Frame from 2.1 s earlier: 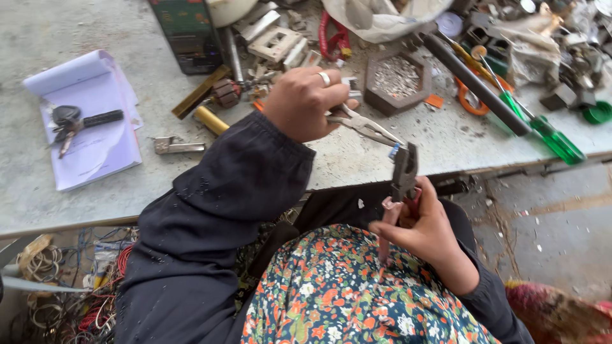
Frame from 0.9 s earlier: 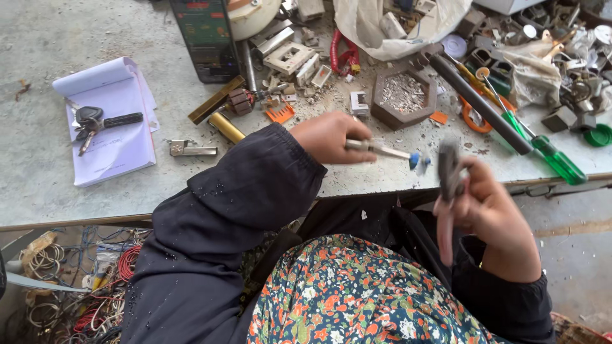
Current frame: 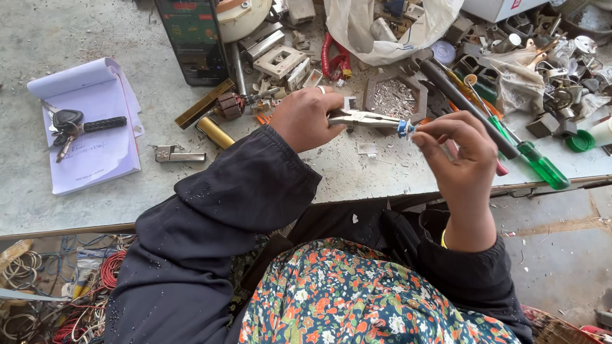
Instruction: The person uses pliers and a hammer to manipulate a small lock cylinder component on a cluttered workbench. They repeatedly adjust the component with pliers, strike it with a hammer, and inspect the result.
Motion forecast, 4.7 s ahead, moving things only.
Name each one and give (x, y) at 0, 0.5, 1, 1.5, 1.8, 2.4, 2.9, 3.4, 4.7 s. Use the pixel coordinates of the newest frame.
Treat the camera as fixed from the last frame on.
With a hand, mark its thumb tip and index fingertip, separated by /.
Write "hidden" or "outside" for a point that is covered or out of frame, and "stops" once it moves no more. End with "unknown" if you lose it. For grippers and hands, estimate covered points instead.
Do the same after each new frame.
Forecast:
silver needle-nose pliers: (359, 118) (356, 116) (350, 120) (352, 123) (360, 121) (362, 105) (354, 92) (294, 117) (294, 117)
red-handled combination pliers: (483, 155) (483, 155) (483, 155) (483, 155) (483, 155) (483, 155) (483, 155) (483, 155) (380, 177)
small blue and white component: (404, 128) (399, 132) (393, 137) (394, 136) (401, 132) (418, 127) (408, 128) (382, 134) (358, 97)
left hand: (344, 124)/(338, 114) (340, 122)/(333, 110) (337, 122)/(331, 109) (337, 129)/(331, 118) (345, 127)/(337, 115) (346, 118)/(349, 104) (361, 128)/(362, 97) (376, 136)/(380, 124) (349, 92)/(343, 93)
right hand: (417, 135)/(423, 131) (406, 136)/(410, 132) (398, 140)/(401, 138) (397, 142)/(404, 134) (406, 140)/(414, 120) (413, 133)/(424, 120) (407, 135)/(416, 121) (395, 142)/(399, 126) (395, 182)/(390, 171)

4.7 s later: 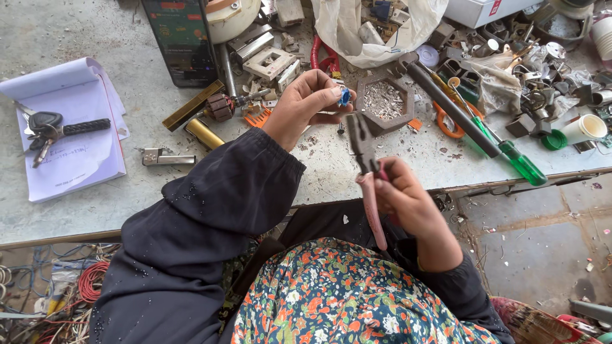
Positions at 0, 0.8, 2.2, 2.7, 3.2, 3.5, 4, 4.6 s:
silver needle-nose pliers: (281, 117) (281, 117) (281, 117) (281, 117) (296, 124) (287, 131) (294, 143) (358, 120)
red-handled combination pliers: (369, 174) (361, 180) (377, 184) (413, 128) (309, 40) (330, 54) stops
small blue and white component: (344, 97) (346, 119) (370, 118) (488, 90) (439, 39) (412, 10) (416, 20) (409, 22)
left hand: (335, 91)/(330, 92) (347, 112)/(343, 107) (359, 135)/(366, 99) (368, 179)/(390, 110) (312, 65)/(304, 49) (315, 73)/(306, 53) (322, 76)/(307, 53) (318, 77)/(305, 58)
right hand: (382, 180)/(377, 169) (363, 201)/(364, 176) (375, 216)/(369, 187) (370, 152)/(400, 103) (313, 123)/(309, 112) (304, 124)/(296, 118) (310, 120)/(298, 108) (390, 130)/(385, 117)

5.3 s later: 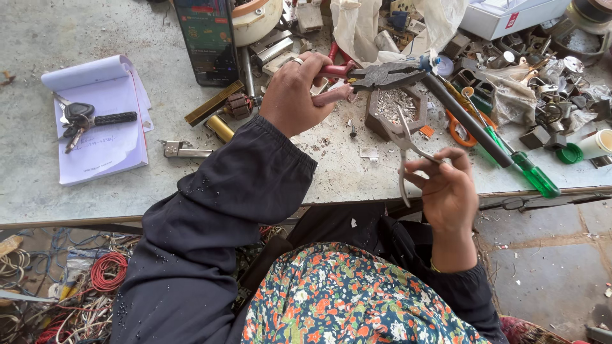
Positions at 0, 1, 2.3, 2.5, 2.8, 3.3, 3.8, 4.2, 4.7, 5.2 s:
silver needle-nose pliers: (407, 145) (453, 134) (424, 131) (429, 132) (435, 132) (434, 137) (434, 137) (433, 144) (442, 146) (462, 166)
red-handled combination pliers: (356, 78) (364, 95) (363, 109) (364, 111) (365, 105) (362, 107) (362, 109) (368, 115) (364, 125) (369, 159)
small blue and white component: (429, 62) (433, 87) (419, 114) (419, 116) (422, 112) (418, 120) (420, 122) (425, 126) (426, 136) (440, 165)
left hand: (346, 94)/(328, 70) (348, 107)/(334, 86) (344, 116)/(330, 85) (344, 114)/(333, 84) (347, 113)/(333, 80) (340, 100)/(334, 76) (339, 100)/(336, 76) (336, 104)/(336, 83) (353, 128)/(341, 110) (348, 169)/(355, 156)
right hand: (447, 169)/(443, 160) (429, 170)/(434, 162) (400, 159)/(412, 138) (402, 154)/(414, 133) (404, 156)/(419, 131) (401, 158)/(418, 131) (407, 157)/(418, 144) (408, 156)/(416, 161) (424, 154)/(431, 155) (443, 156)/(451, 155)

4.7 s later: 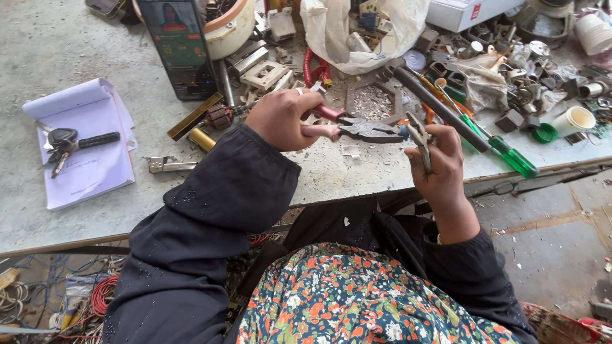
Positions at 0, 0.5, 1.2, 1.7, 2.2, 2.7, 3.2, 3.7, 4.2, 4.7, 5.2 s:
silver needle-nose pliers: (420, 140) (437, 156) (437, 122) (418, 126) (420, 130) (427, 132) (421, 135) (432, 145) (439, 186) (445, 117) (425, 123)
red-handled combination pliers: (344, 126) (353, 159) (348, 107) (345, 108) (349, 114) (351, 114) (351, 117) (352, 126) (355, 169) (350, 117) (335, 98)
small blue and white component: (404, 132) (420, 158) (412, 103) (401, 110) (405, 123) (408, 121) (404, 122) (406, 141) (416, 191) (434, 104) (418, 105)
left hand: (334, 130)/(322, 114) (333, 170)/(340, 157) (335, 118)/(314, 90) (328, 114)/(310, 83) (314, 102)/(316, 82) (319, 106)/(319, 83) (319, 111)/(319, 87) (344, 138)/(321, 108) (337, 170)/(342, 155) (341, 126)/(328, 117) (325, 112)/(326, 94)
right hand: (406, 149)/(412, 149) (422, 149)/(430, 147) (411, 147)/(417, 117) (403, 153)/(414, 144) (403, 155)/(413, 139) (412, 157)/(422, 140) (410, 156)/(422, 150) (431, 160)/(446, 163) (429, 174)/(427, 155) (421, 134)/(415, 118) (401, 133)/(399, 114)

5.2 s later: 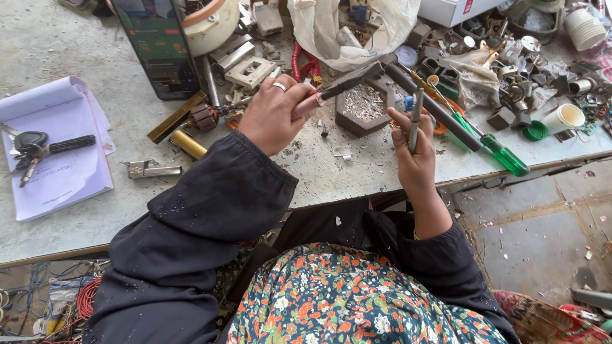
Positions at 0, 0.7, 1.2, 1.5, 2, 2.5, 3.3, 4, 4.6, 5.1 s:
silver needle-nose pliers: (416, 120) (410, 118) (407, 116) (406, 116) (407, 115) (407, 92) (387, 83) stops
red-handled combination pliers: (323, 95) (339, 115) (343, 117) (342, 118) (343, 117) (321, 93) (318, 104) (320, 108) stops
small blue and white component: (409, 102) (401, 102) (399, 100) (397, 99) (399, 99) (379, 70) (375, 96) stops
left hand: (312, 110)/(313, 90) (327, 125)/(324, 106) (327, 130)/(325, 108) (330, 132)/(324, 109) (330, 133)/(322, 113) (314, 106)/(298, 81) (315, 119)/(297, 93) (317, 121)/(298, 91) (315, 120)/(297, 90) (307, 121)/(302, 100)
right hand: (392, 131)/(390, 112) (391, 132)/(391, 114) (390, 132)/(391, 117) (389, 134)/(390, 117) (388, 133)/(396, 111) (396, 115)/(402, 110) (383, 99)/(384, 100) (381, 106)/(383, 101) stops

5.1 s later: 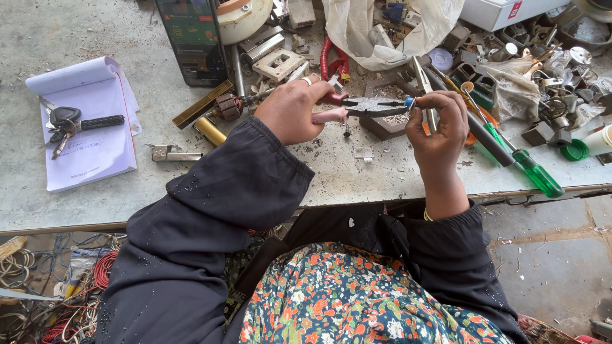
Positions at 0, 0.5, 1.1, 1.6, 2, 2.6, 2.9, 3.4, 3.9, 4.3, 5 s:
silver needle-nose pliers: (425, 88) (425, 84) (425, 85) (428, 89) (428, 92) (427, 88) (433, 97) (449, 108) (408, 124) (417, 124) (414, 127)
red-handled combination pliers: (348, 107) (349, 102) (350, 103) (349, 107) (343, 106) (345, 90) (346, 89) (346, 90) (350, 97) (351, 103) (350, 108)
small blue and white component: (409, 101) (410, 96) (410, 99) (410, 103) (407, 100) (407, 77) (410, 77) (412, 81) (413, 92) (413, 100) (408, 110)
left hand: (336, 117)/(333, 96) (344, 114)/(330, 90) (341, 115)/(329, 83) (341, 119)/(330, 91) (337, 116)/(329, 96) (339, 101)/(325, 80) (336, 103)/(324, 80) (338, 103)/(325, 80) (340, 107)/(333, 84) (344, 112)/(338, 89) (340, 116)/(342, 94)
right hand: (415, 110)/(422, 103) (420, 101)/(418, 100) (416, 104)/(418, 101) (414, 110)/(421, 106) (416, 104)/(420, 102) (443, 108)/(441, 89) (442, 111)/(446, 99) (445, 127)/(455, 108) (412, 136)/(415, 116) (420, 133)/(420, 115) (391, 155)/(417, 114)

